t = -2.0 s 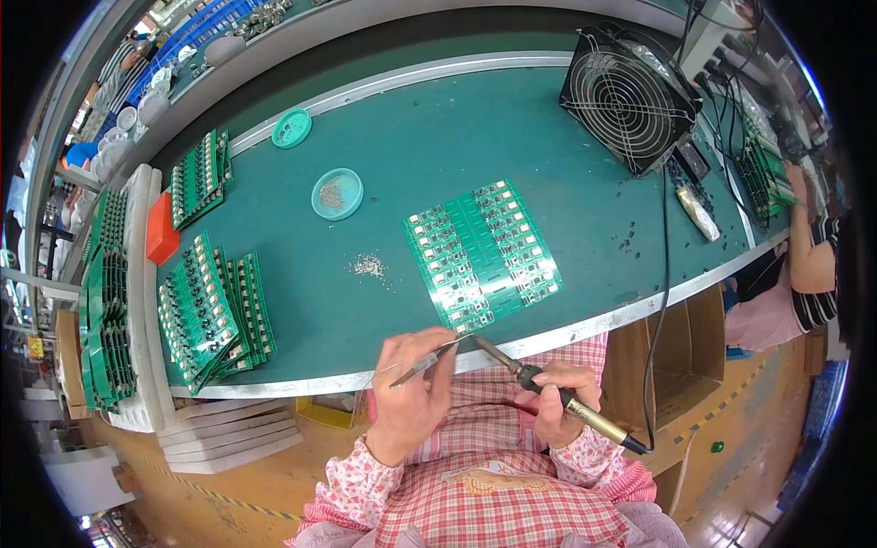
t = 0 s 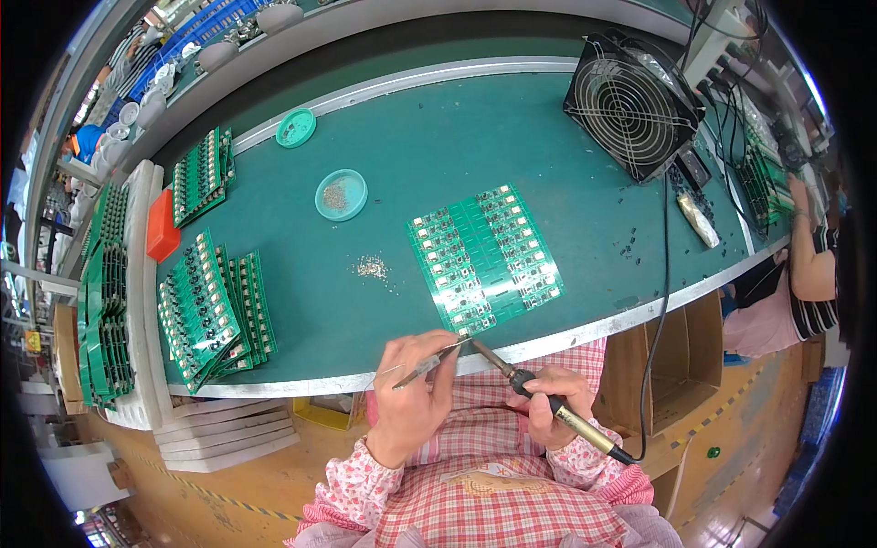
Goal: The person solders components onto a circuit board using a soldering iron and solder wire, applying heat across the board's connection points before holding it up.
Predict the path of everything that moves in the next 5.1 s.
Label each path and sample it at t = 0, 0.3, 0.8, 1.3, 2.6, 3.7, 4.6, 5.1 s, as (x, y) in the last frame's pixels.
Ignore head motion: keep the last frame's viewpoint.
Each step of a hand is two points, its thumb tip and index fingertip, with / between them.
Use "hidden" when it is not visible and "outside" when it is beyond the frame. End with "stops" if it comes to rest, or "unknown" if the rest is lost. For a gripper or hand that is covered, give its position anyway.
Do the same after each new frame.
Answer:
soldering iron: (551, 400) (539, 409) (535, 411) (531, 422) (567, 277) (643, 292) (642, 314) (582, 317)
metal tweezers: hidden (426, 364) (428, 364) (429, 365) (343, 276) (365, 270) (317, 275) (317, 275)
thin solder wire: hidden (411, 362) (413, 361) (414, 362) (296, 317) (330, 304) (432, 307) (446, 320)
green circuit board panel: (486, 259) (486, 259) (486, 259) (486, 259) (483, 263) (516, 277) stops
right hand: (524, 394)/(530, 383) (506, 401)/(517, 394) (505, 405)/(513, 393) (505, 412)/(510, 402) (531, 296)/(560, 245) (622, 290)/(637, 264) (622, 317)/(623, 302) (552, 328)/(551, 307)

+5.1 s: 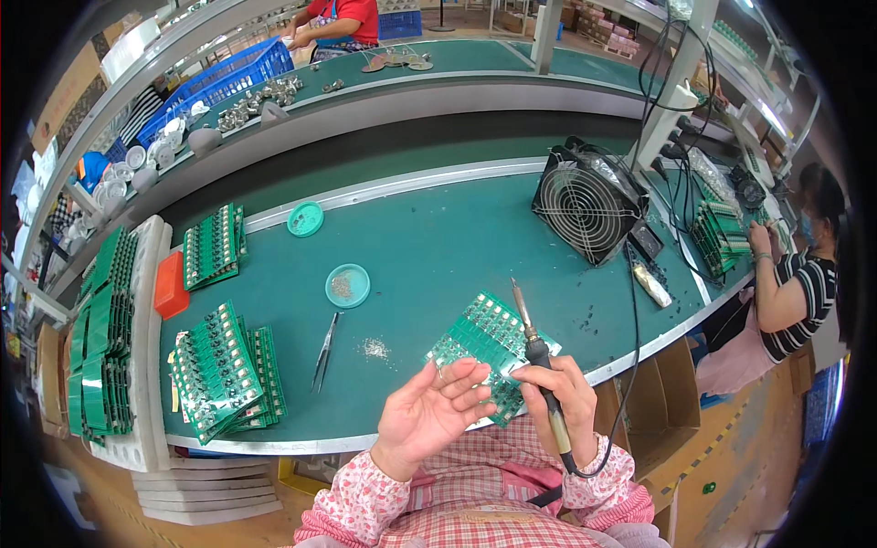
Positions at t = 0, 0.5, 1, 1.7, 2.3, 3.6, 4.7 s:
soldering iron: (545, 378) (517, 415) (530, 388) (566, 414) (525, 429) (524, 431) (536, 431)
thin solder wire: (436, 386) (439, 426) (390, 421) (405, 419) (413, 418) (409, 413) (407, 410)
left hand: (422, 362)/(461, 362) (481, 434)/(473, 433) (446, 425)/(434, 429) (450, 407)/(444, 419) (454, 404)/(446, 415) (451, 402)/(445, 411) (450, 400)/(443, 407)
right hand: (522, 389)/(519, 372) (487, 437)/(497, 421) (491, 423)/(506, 390) (538, 413)/(545, 396) (501, 424)/(507, 416) (502, 427)/(504, 419) (509, 424)/(517, 416)

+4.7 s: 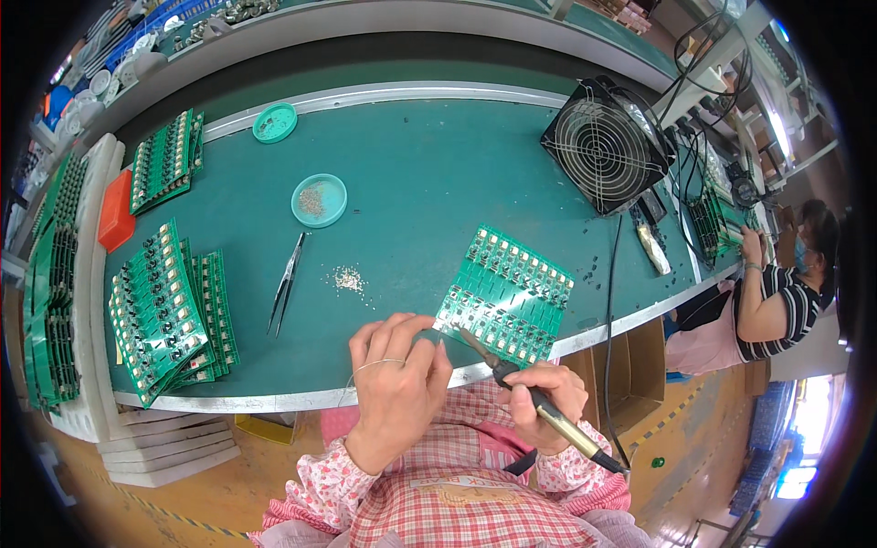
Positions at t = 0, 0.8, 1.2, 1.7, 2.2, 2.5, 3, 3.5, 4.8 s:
soldering iron: (536, 396) (511, 400) (549, 391) (527, 394) (516, 403) (577, 351) (560, 285) (558, 286) (650, 288)
thin solder wire: (384, 360) (378, 362) (394, 355) (394, 353) (390, 352) (385, 351) (391, 344) (388, 343) (376, 326)
left hand: (435, 350)/(427, 359) (433, 353)/(424, 360) (448, 347)/(439, 355) (449, 345)/(442, 351) (445, 347)/(437, 351) (442, 346)/(435, 351) (444, 341)/(435, 349) (445, 341)/(438, 347) (436, 318)/(430, 326)
right hand: (505, 385)/(516, 376) (485, 387)/(490, 383) (524, 375)/(529, 369) (500, 380)/(505, 375) (494, 391)/(498, 385) (564, 334)/(558, 335) (547, 264)/(535, 287) (543, 266)/(533, 288) (652, 271)/(641, 272)

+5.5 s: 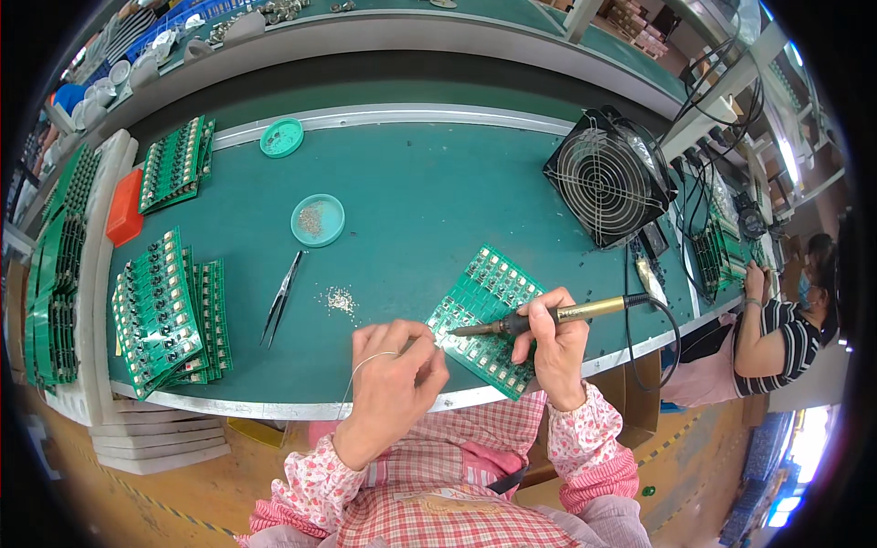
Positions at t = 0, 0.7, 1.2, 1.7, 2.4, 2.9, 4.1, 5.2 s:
soldering iron: (551, 315) (573, 321) (520, 389) (530, 357) (531, 412) (515, 412) (559, 322) (563, 382)
thin solder wire: (377, 353) (373, 355) (394, 393) (372, 383) (387, 364) (386, 368) (387, 358) (390, 361)
left hand: (434, 356)/(422, 368) (432, 357)/(421, 366) (443, 397)/(437, 396) (422, 382)/(411, 390) (436, 361)/(429, 367) (435, 363)/(428, 369) (440, 356)/(429, 365) (444, 360)/(432, 369)
right hand: (531, 303)/(525, 314) (559, 310)/(555, 315) (496, 386)/(498, 372) (496, 371)/(512, 337) (509, 392)/(516, 385) (491, 394)/(498, 388) (549, 300)/(542, 317) (553, 366)/(549, 367)

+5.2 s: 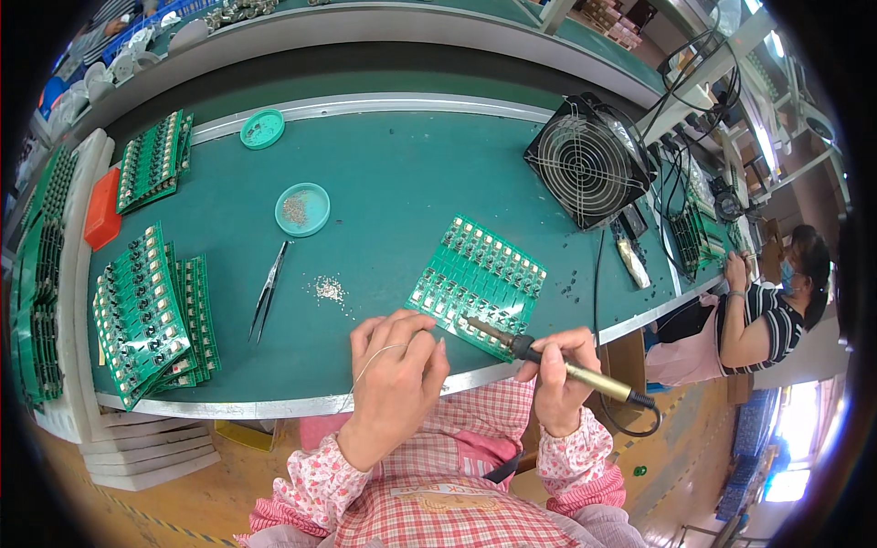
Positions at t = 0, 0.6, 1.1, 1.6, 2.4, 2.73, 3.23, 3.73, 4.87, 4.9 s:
soldering iron: (556, 360) (539, 387) (528, 389) (504, 406) (559, 314) (557, 302) (559, 294) (565, 369) (527, 412) (534, 408)
left hand: (436, 346)/(425, 355) (436, 347)/(427, 354) (439, 346)/(431, 349) (439, 348)/(431, 347) (438, 343)/(433, 339) (438, 338)/(428, 348) (435, 340)/(427, 348) (449, 352)/(441, 360) stops
right hand: (546, 345)/(541, 346) (510, 372)/(519, 367) (500, 375)/(508, 370) (492, 393)/(488, 390) (547, 295)/(538, 309) (543, 281)/(535, 298) (551, 275)/(541, 293) (554, 353)/(550, 355) (504, 400)/(506, 395) (510, 395)/(513, 391)

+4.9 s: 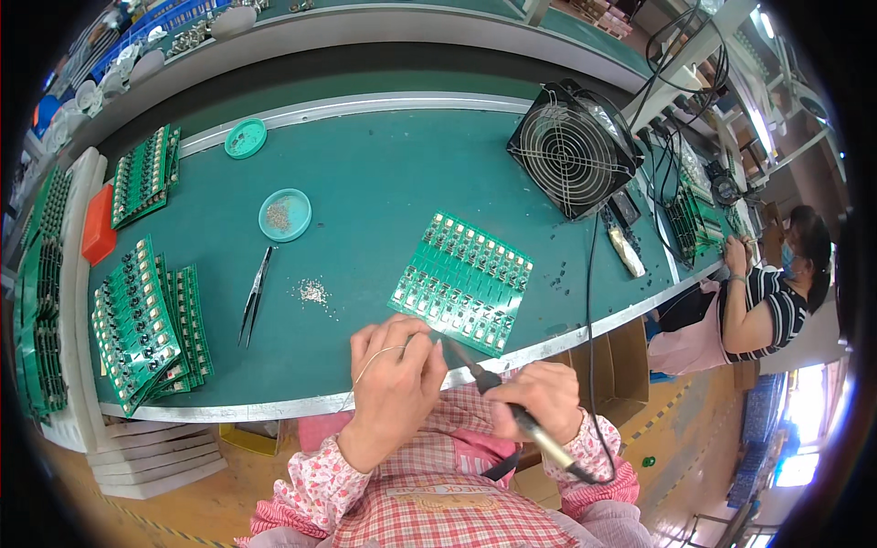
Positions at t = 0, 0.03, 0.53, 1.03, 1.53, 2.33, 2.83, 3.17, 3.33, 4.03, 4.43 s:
soldering iron: (515, 408) (523, 404) (557, 312) (549, 298) (624, 296) (645, 284) (528, 372) (562, 376) (557, 384) (538, 390) (514, 410)
thin solder wire: (382, 349) (383, 349) (386, 343) (386, 344) (376, 347) (376, 359) (413, 398) (386, 383) (395, 379) stops
left hand: (433, 348)/(425, 353) (433, 348)/(426, 353) (437, 343)/(430, 343) (437, 340)/(433, 339) (430, 343)/(426, 347) (426, 362)/(427, 357) (449, 396)/(442, 400) (438, 376)/(430, 387) (444, 375)/(436, 386) (446, 373)/(438, 383) (448, 372)/(440, 380)
right hand: (492, 396)/(493, 392) (499, 392)/(499, 387) (545, 292)/(538, 307) (533, 281)/(529, 298) (637, 276)/(619, 289) (631, 265)/(632, 256) (509, 386)/(503, 374) (533, 368)/(537, 358) (526, 374)/(533, 367) (508, 379)/(514, 374) (497, 394)/(495, 388)

